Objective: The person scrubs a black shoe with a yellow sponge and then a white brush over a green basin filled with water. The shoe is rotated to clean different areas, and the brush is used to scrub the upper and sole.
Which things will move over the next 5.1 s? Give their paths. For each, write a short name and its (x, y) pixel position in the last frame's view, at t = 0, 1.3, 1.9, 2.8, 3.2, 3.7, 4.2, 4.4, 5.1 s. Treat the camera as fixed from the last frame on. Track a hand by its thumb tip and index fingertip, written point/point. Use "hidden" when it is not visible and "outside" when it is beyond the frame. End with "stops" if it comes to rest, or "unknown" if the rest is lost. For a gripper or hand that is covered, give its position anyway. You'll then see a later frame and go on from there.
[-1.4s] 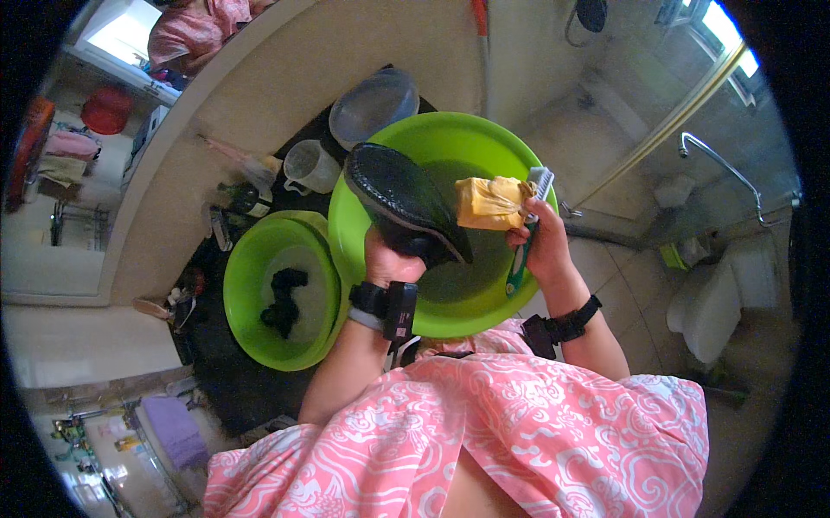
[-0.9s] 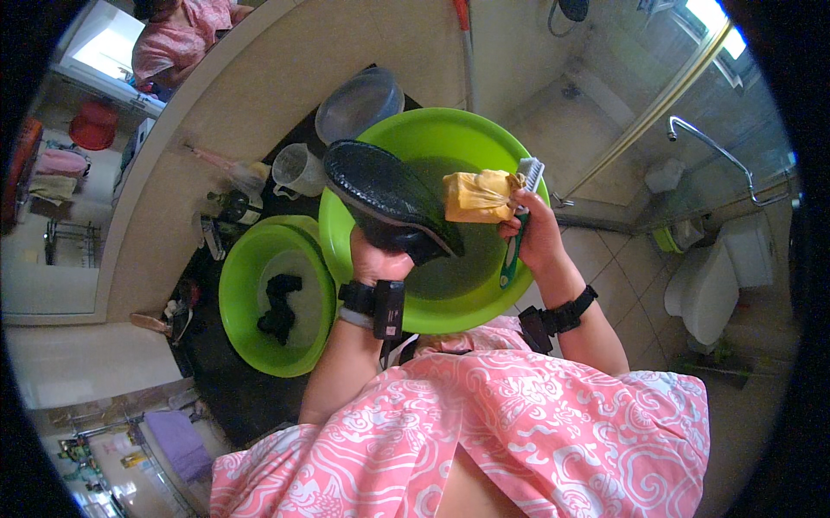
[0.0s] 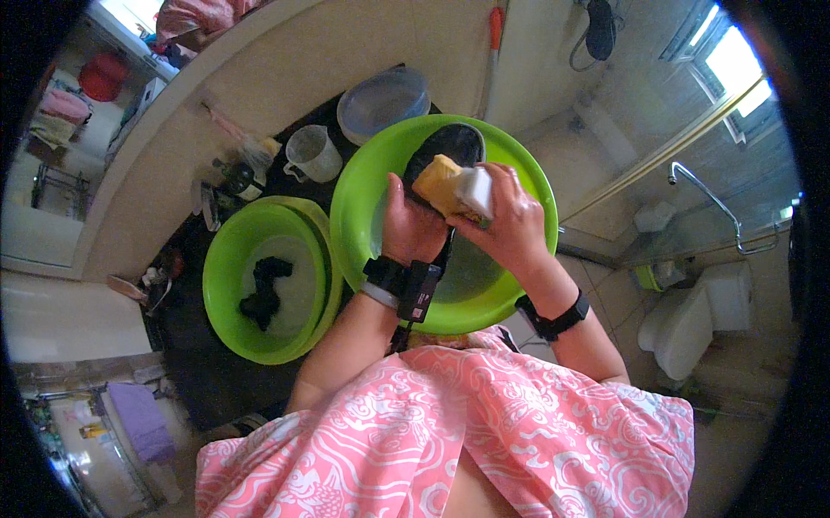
black shoe: (436, 168) (451, 199) (450, 197) (444, 216) (445, 185) (443, 190) (439, 199) (426, 181) (436, 156)
yellow sponge: (442, 185) (453, 153) (450, 151) (432, 177) (425, 190) (433, 194) (437, 162) (451, 165) (472, 166)
white brush with green handle: (480, 201) (480, 129) (486, 135) (471, 180) (470, 162) (456, 162) (478, 170) (496, 190) (504, 209)
left hand: (392, 173)/(442, 160) (408, 176)/(452, 161) (410, 179)/(454, 166) (401, 183)/(436, 162) (394, 187)/(421, 165) (417, 197)/(432, 180) (415, 171)/(440, 155) (415, 160)/(445, 148) (431, 161)/(455, 154)
right hand: (456, 209)/(483, 163) (451, 146)/(484, 122) (451, 148)/(482, 120) (457, 196)/(469, 166) (466, 178)/(484, 133) (456, 182)/(459, 144) (437, 193)/(471, 153) (459, 178)/(461, 169) (492, 176)/(480, 174)

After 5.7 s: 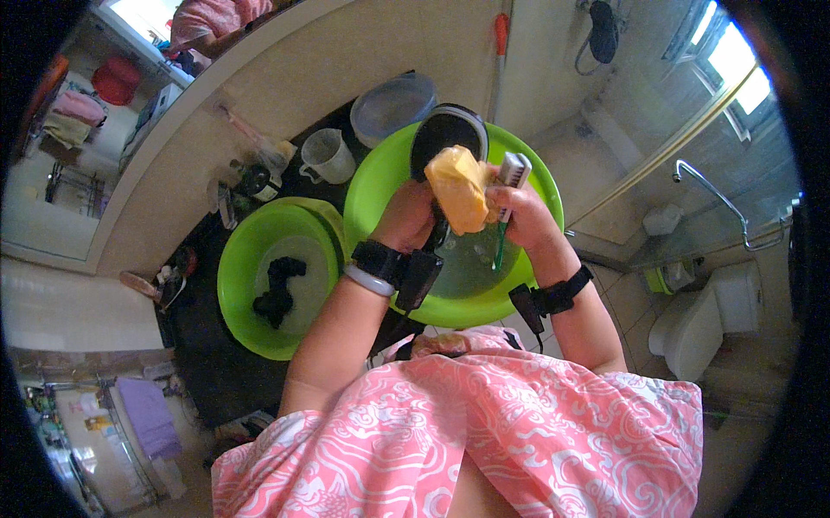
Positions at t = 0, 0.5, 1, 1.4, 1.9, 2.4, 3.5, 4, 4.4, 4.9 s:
black shoe: (445, 145) (436, 137) (428, 158) (424, 182) (410, 182) (416, 186) (451, 216) (444, 211) (437, 202) (434, 202)
yellow sponge: (459, 188) (438, 186) (455, 150) (452, 135) (423, 176) (424, 155) (430, 118) (431, 122) (426, 119) (420, 116)
white brush with green handle: (508, 194) (507, 181) (517, 150) (490, 154) (459, 184) (453, 163) (456, 130) (459, 120) (454, 119) (448, 117)
left hand: (441, 176)/(461, 175) (477, 207)/(481, 168) (370, 183)/(385, 179) (389, 176)/(437, 171) (383, 177)/(431, 170) (390, 183)/(429, 186) (422, 206)/(441, 205) (419, 206)/(442, 218) (414, 206)/(426, 205) (415, 207)/(421, 205)
right hand: (488, 192)/(467, 176) (464, 196)/(464, 144) (494, 144)/(470, 120) (477, 125)/(459, 127) (438, 203)/(447, 155) (432, 174)/(436, 141) (429, 150)/(442, 103) (427, 141)/(442, 114) (427, 133)/(441, 107) (421, 134)/(434, 108)

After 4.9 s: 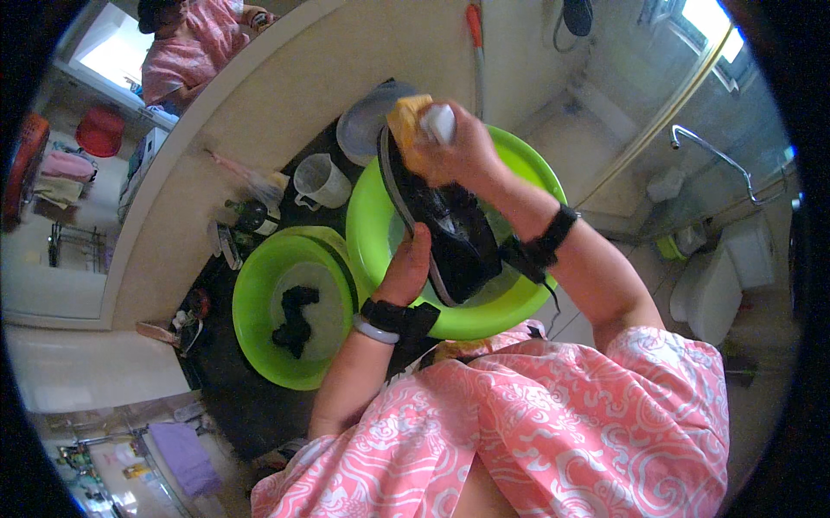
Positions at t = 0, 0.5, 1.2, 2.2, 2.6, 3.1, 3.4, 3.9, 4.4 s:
black shoe: (440, 215) (446, 218) (391, 185) (398, 181) (387, 185) (391, 173) (400, 173) (398, 168) (406, 176)
yellow sponge: (410, 129) (413, 128) (418, 172) (426, 169) (414, 208) (414, 198) (424, 203) (433, 221) (430, 212)
white brush with green handle: (440, 126) (440, 121) (444, 168) (467, 200) (455, 236) (460, 236) (463, 208) (478, 230) (463, 232)
left hand: (421, 224)/(426, 219) (425, 226)/(427, 223) (374, 199)/(402, 196) (379, 202)/(416, 188) (365, 204)/(418, 190) (377, 198)/(421, 186) (382, 201)/(425, 187) (374, 192)/(411, 185) (382, 197)/(426, 195)
right hand: (414, 149)/(423, 119) (412, 144)/(425, 113) (429, 188)/(426, 155) (459, 200)/(443, 157) (444, 238)/(419, 196) (446, 230)/(423, 187) (438, 243)/(435, 177) (449, 238)/(441, 195) (443, 235)/(430, 206)

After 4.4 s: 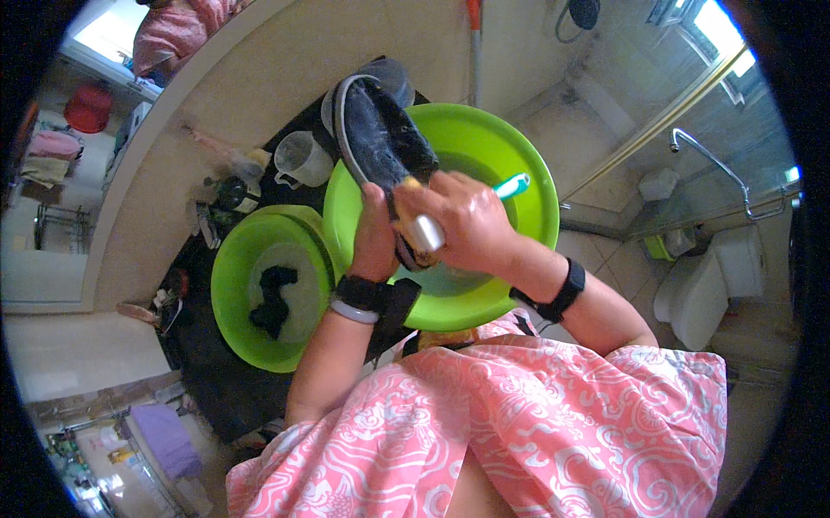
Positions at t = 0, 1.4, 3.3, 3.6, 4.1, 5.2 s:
black shoe: (388, 162) (376, 186) (440, 215) (412, 205) (381, 181) (399, 202)
yellow sponge: (410, 203) (388, 188) (388, 119) (385, 156) (393, 188) (367, 134)
white brush with green handle: (444, 225) (434, 206) (415, 117) (420, 181) (429, 217) (415, 87)
left hand: (362, 184)/(408, 182) (352, 194)/(403, 184) (399, 218)/(416, 208) (380, 204)/(406, 193) (356, 197)/(403, 186) (370, 212)/(394, 198)
right hand: (423, 227)/(410, 197) (413, 213)/(385, 177) (395, 138)/(390, 92) (402, 187)/(383, 150) (414, 219)/(384, 181) (372, 105)/(374, 95)

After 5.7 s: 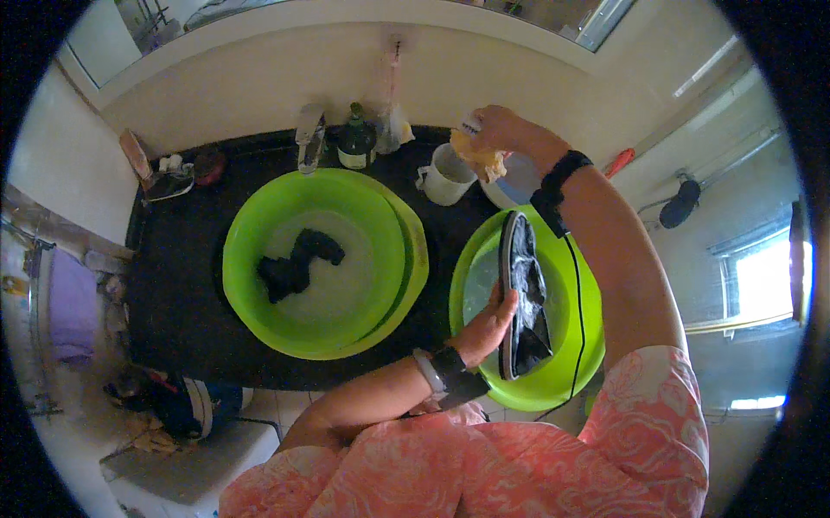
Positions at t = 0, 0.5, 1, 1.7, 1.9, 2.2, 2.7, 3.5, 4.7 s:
black shoe: (524, 295) (518, 298) (498, 294) (507, 298) (512, 308) (513, 312) (506, 318) (507, 314) (505, 300)
yellow sponge: (477, 154) (447, 168) stops
white brush with green handle: (477, 128) (535, 182) (512, 315) (511, 287) (553, 243) (549, 244) (536, 254) (525, 251) (528, 333)
left hand: (515, 295)/(504, 276) (497, 286)/(514, 295) (493, 302)/(499, 296) (500, 332)/(502, 295) (503, 336)/(508, 298) (502, 335)/(507, 305) (495, 330)/(504, 317) (501, 334)/(509, 311) (499, 321)/(501, 300)
right hand: (467, 151)/(473, 135) (520, 203)/(527, 169) (515, 337)/(527, 297) (525, 301)/(510, 272) (546, 279)/(547, 245) (545, 272)/(550, 241) (536, 270)/(542, 245) (528, 277)/(529, 256) (537, 355)/(535, 329)

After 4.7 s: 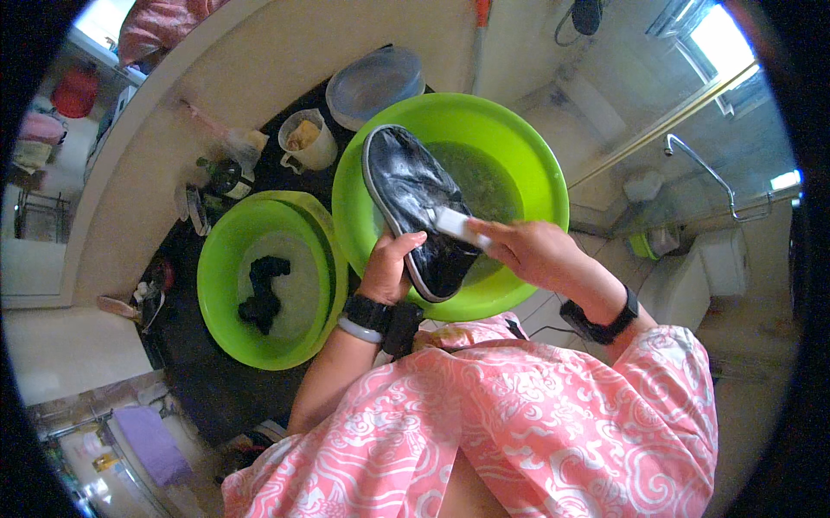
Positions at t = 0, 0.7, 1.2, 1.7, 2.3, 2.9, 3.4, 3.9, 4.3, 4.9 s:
black shoe: (418, 211) (405, 210) (404, 202) (409, 209) (403, 210) (399, 206) (410, 216) (409, 202) (404, 212) (410, 208)
white brush with green handle: (462, 228) (440, 238) (436, 246) (418, 210) (424, 194) (427, 234) (391, 169) (420, 127) (393, 156) (410, 128)
left hand: (420, 235)/(420, 213) (369, 210)/(411, 205) (376, 215)/(408, 213) (370, 211)/(414, 207) (370, 209)/(410, 201) (370, 213)/(405, 209) (377, 211)/(420, 204) (371, 214)/(407, 205) (376, 213)/(425, 210) (412, 226)/(433, 214)
right hand: (486, 245)/(468, 219) (463, 258)/(444, 238) (467, 266)/(442, 241) (449, 234)/(431, 209) (457, 216)/(435, 195) (465, 248)/(443, 227) (415, 199)/(403, 172) (432, 151)/(420, 118) (421, 188)/(415, 170) (429, 158)/(418, 132)

